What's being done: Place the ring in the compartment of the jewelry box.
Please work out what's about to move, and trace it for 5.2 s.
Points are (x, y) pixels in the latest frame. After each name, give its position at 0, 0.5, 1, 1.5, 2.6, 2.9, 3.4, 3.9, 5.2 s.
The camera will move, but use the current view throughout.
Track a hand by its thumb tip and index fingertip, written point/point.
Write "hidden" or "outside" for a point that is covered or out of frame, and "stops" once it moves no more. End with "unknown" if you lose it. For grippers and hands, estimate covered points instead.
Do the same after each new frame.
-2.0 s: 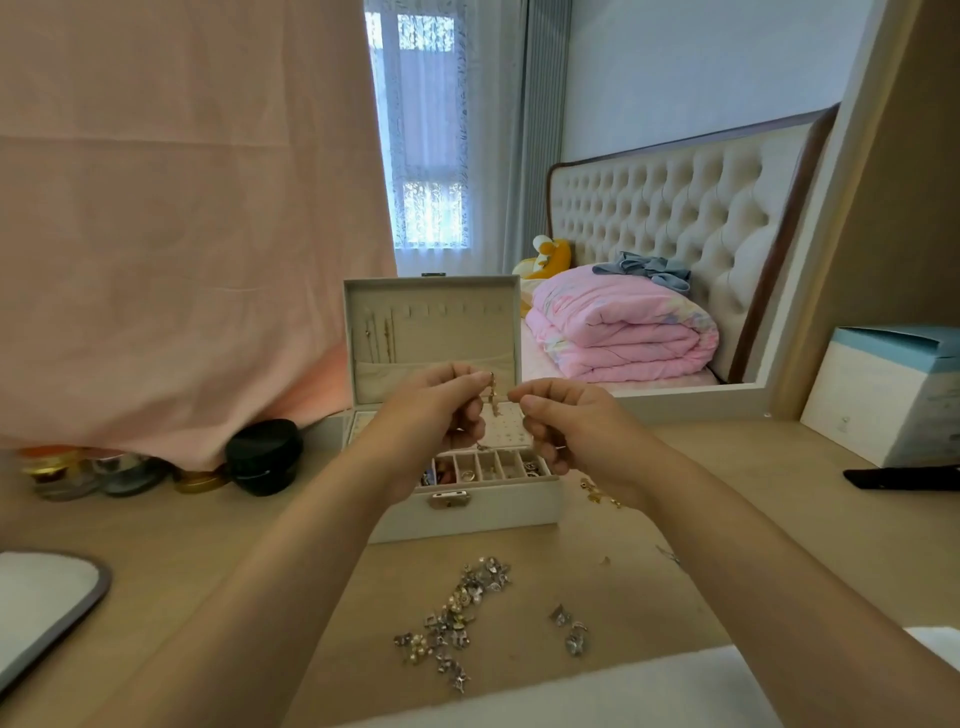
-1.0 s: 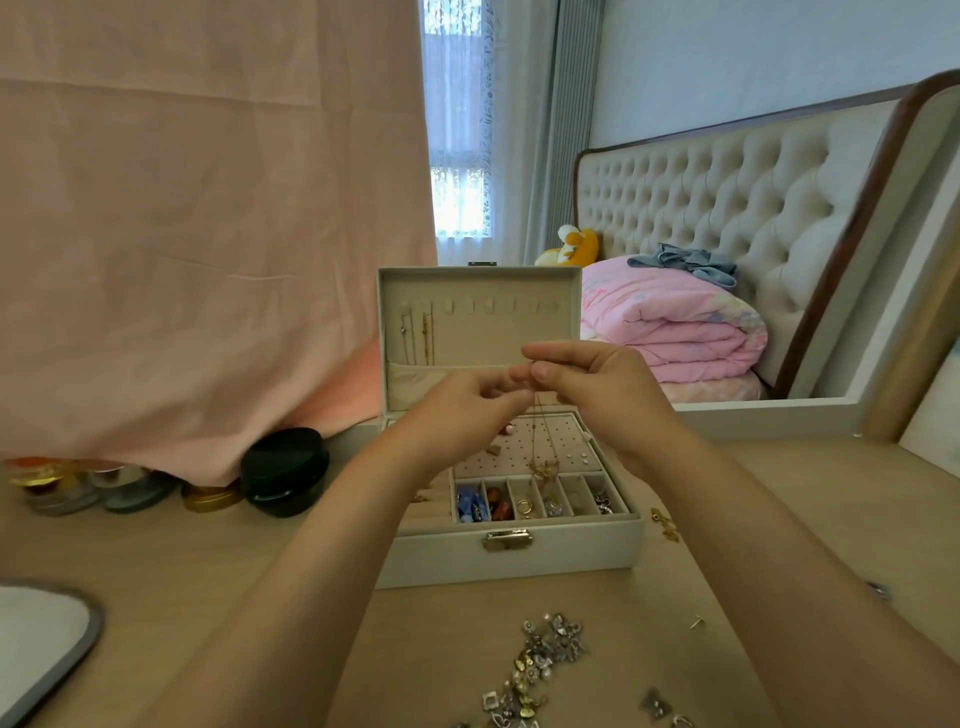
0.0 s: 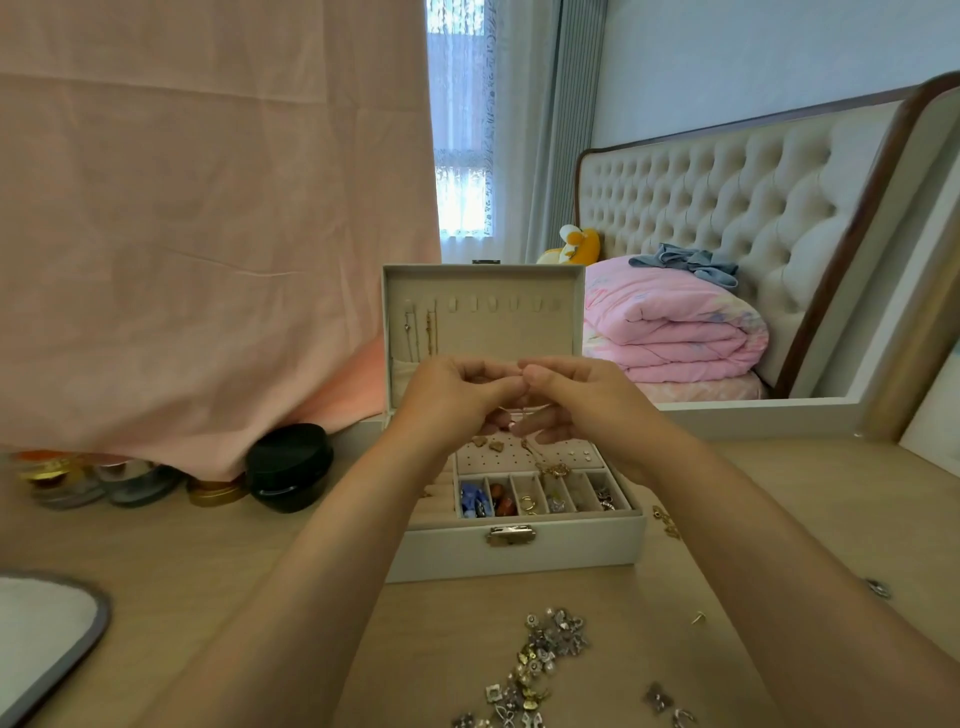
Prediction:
gold necklace with round white pendant: (540, 447) (542, 446) (539, 425) (540, 435) (462, 368) (456, 372) (461, 326) (445, 326) (453, 331)
left hand: (525, 380)/(525, 377) (494, 386)/(501, 393) (486, 358)/(488, 369) (490, 319)/(490, 335) (414, 310)/(416, 330) (439, 336)/(443, 348) (462, 351)/(463, 333) (472, 353)/(476, 363) (451, 372)/(450, 352)
right hand: (526, 378)/(512, 365) (536, 379)/(529, 381) (565, 347)/(578, 381) (548, 317)/(534, 345) (464, 298)/(464, 304) (448, 311)/(438, 342) (457, 319)/(457, 336) (461, 394)/(448, 394) (463, 355)/(451, 354)

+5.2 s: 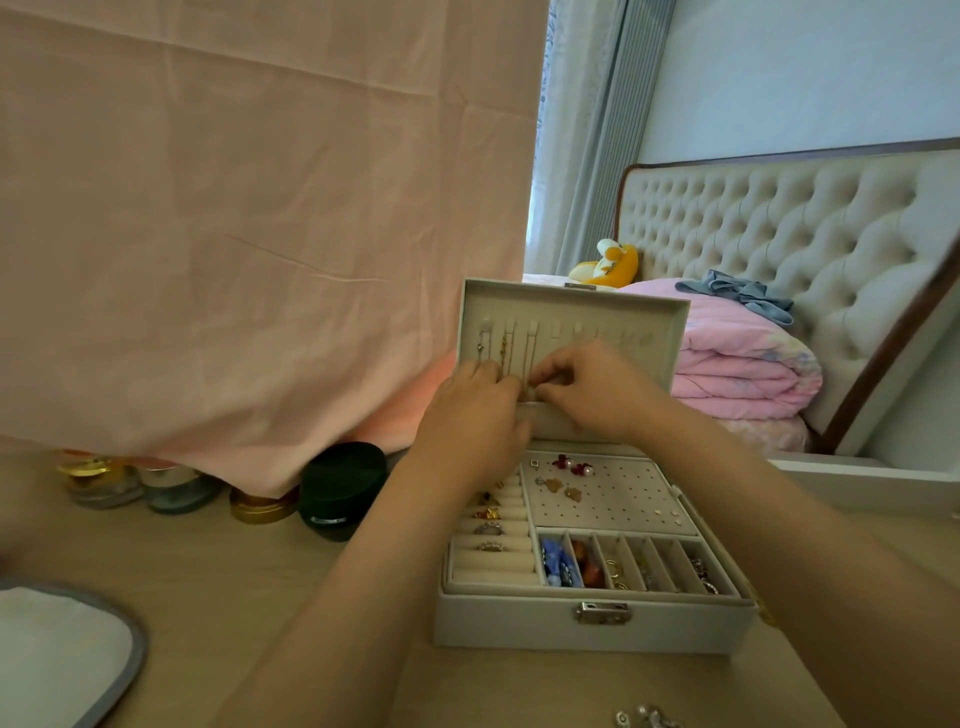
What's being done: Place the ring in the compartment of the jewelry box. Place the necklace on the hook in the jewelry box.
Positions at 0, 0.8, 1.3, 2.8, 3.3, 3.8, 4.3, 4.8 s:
small ring: outside outside outside (686, 516) (672, 528) (672, 536) hidden hidden
left hand: (529, 405)/(526, 380) (849, 638)/(830, 632) outside/(822, 722) (662, 535)/(655, 516) (667, 539)/(651, 511) (677, 542)/(649, 513) (716, 531)/(698, 496) (787, 596)/(779, 572)
right hand: (540, 385)/(525, 382) (818, 632)/(811, 636) outside (681, 505)/(680, 512) (676, 506)/(670, 516) (672, 513)/(674, 523) (772, 542)/(762, 541) (800, 635)/(792, 617)

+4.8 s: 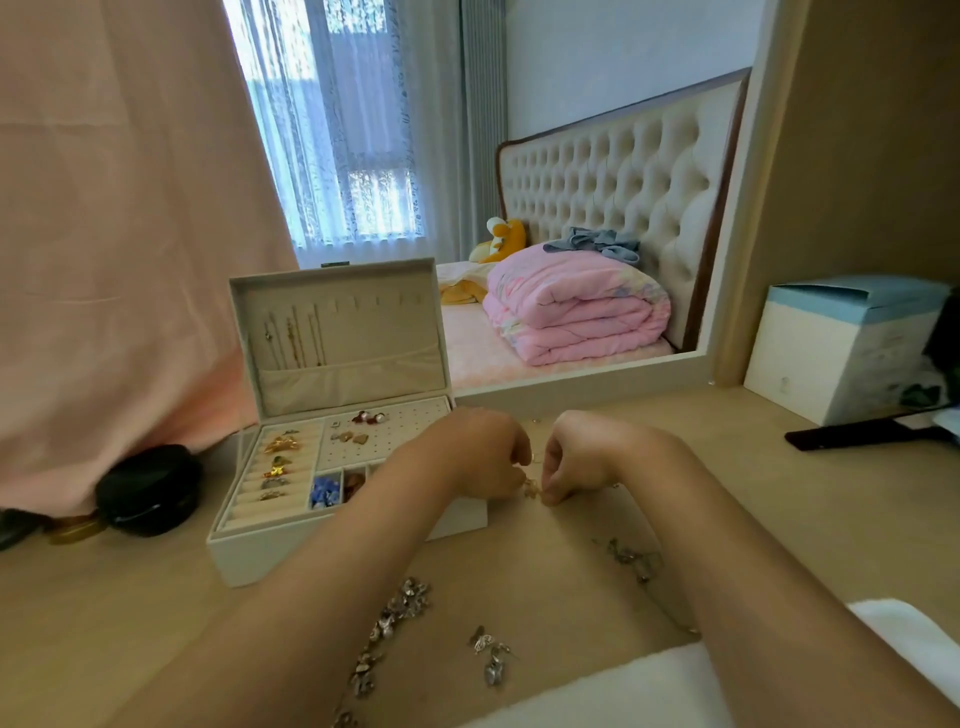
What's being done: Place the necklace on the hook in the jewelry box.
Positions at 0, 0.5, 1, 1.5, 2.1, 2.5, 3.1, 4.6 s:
gold necklace with ornate pendant: (531, 488) (520, 456) (452, 374) (354, 359) (363, 421) (372, 406) (339, 361) (321, 322)
left hand: (523, 470)/(530, 455) (526, 408)/(517, 384) (432, 364)/(430, 389) (282, 327)/(265, 361) (309, 334)/(327, 340) (337, 347)/(343, 356) (287, 301)/(290, 318) (310, 344)/(320, 359)
right hand: (544, 497)/(543, 486) (509, 392)/(515, 399) (468, 343)/(464, 347) (413, 357)/(413, 364) (393, 404)/(378, 398) (357, 353)/(346, 372) (327, 297)/(337, 311) (319, 329)/(312, 344)

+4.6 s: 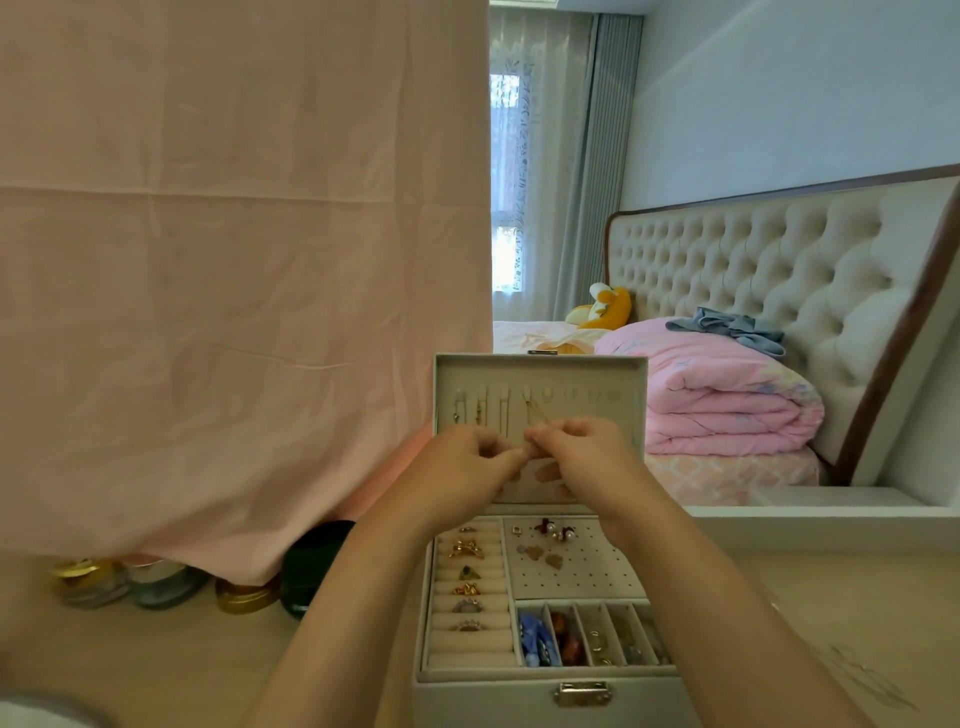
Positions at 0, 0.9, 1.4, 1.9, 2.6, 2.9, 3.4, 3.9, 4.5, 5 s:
thin silver necklace with beads: (787, 632) (787, 632) (787, 632) (787, 632) (787, 632) (787, 632) (789, 630) (788, 617) (753, 522) (668, 509)
left hand: (528, 446)/(531, 463) (537, 449)/(548, 449) (519, 471)/(518, 440) (514, 479)/(513, 450) (617, 495)/(604, 458) (776, 549)/(769, 528) (777, 625)/(760, 611) (776, 546)/(764, 561) (752, 484)/(757, 500) (609, 464)/(628, 494)
right hand: (532, 426)/(521, 442) (521, 472)/(517, 486) (541, 426)/(541, 444) (525, 440)/(521, 449) (652, 480)/(639, 468) (784, 581)/(775, 576) (816, 655)/(812, 648) (784, 581)/(778, 578) (782, 498)/(809, 540) (721, 496)/(734, 532)

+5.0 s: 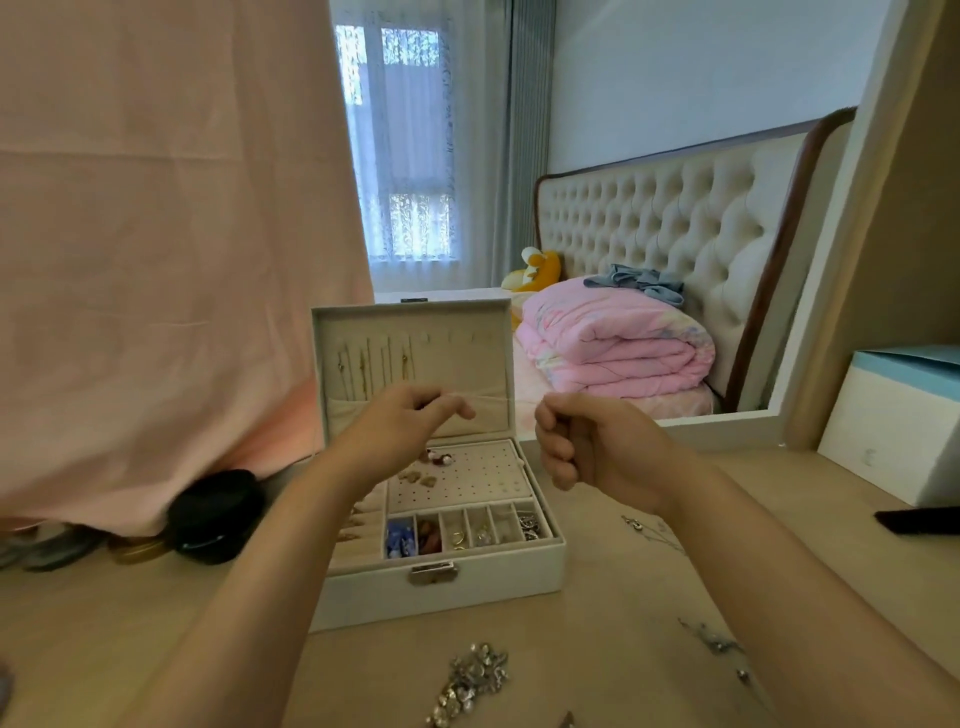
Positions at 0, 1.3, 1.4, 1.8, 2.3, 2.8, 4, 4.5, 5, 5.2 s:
thin silver necklace with beads: (507, 420) (409, 379) (399, 366) (399, 349) (420, 335) (421, 353) (425, 377) (414, 359) (417, 362) (422, 363)
left hand: (459, 389)/(476, 413) (400, 358)/(401, 373) (379, 344)/(387, 360) (364, 332)/(371, 355) (398, 332)/(382, 353) (403, 354)/(385, 383) (425, 377)/(433, 388) (402, 387)/(413, 377) (403, 410)/(410, 391) (408, 408)/(413, 394)
right hand: (541, 403)/(549, 429) (415, 385)/(420, 413) (420, 383)/(415, 403) (416, 342)/(415, 354) (431, 322)/(439, 326) (433, 354)/(445, 368) (435, 381)/(425, 398) (424, 377)/(423, 394) (425, 330)/(425, 347) (424, 369)/(425, 382)

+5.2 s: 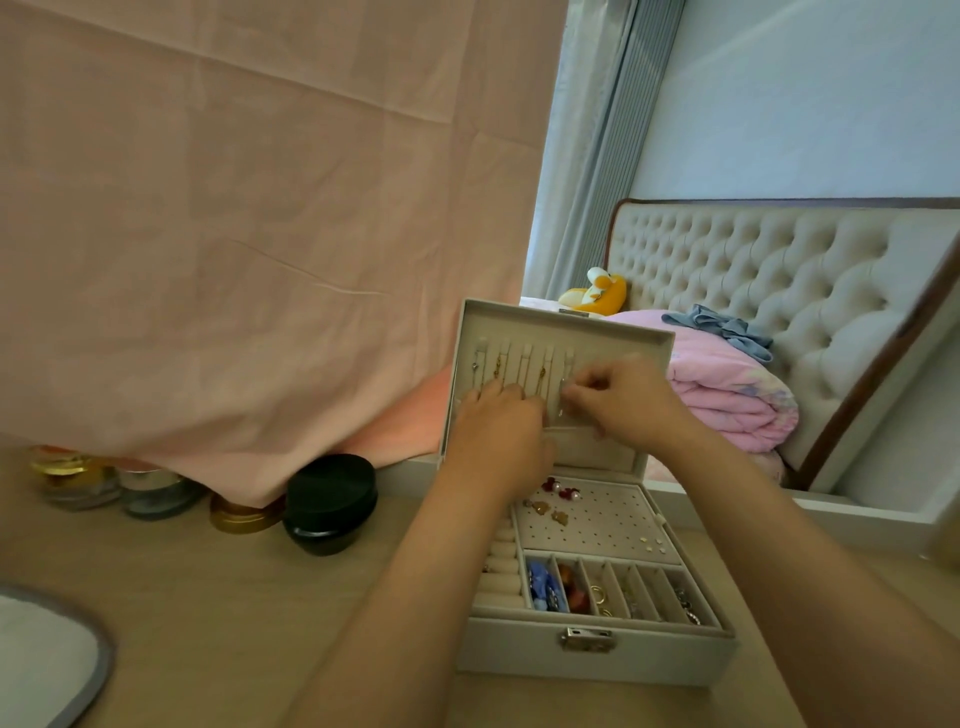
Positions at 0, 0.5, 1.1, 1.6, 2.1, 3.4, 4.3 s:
thin silver chain necklace: hidden hidden (848, 657) (821, 642) (855, 645) (625, 500) (611, 486)
left hand: (547, 429)/(546, 412) (555, 430)/(546, 409) (785, 549)/(772, 529) (789, 612)/(787, 603) (814, 568)/(792, 568) (599, 466)/(588, 479) (568, 440)/(574, 459)
right hand: (565, 389)/(566, 404) (570, 427)/(555, 417) (777, 577)/(766, 571) (815, 641)/(812, 639) (789, 596)/(794, 607) (617, 473)/(627, 503) (632, 483)/(632, 500)

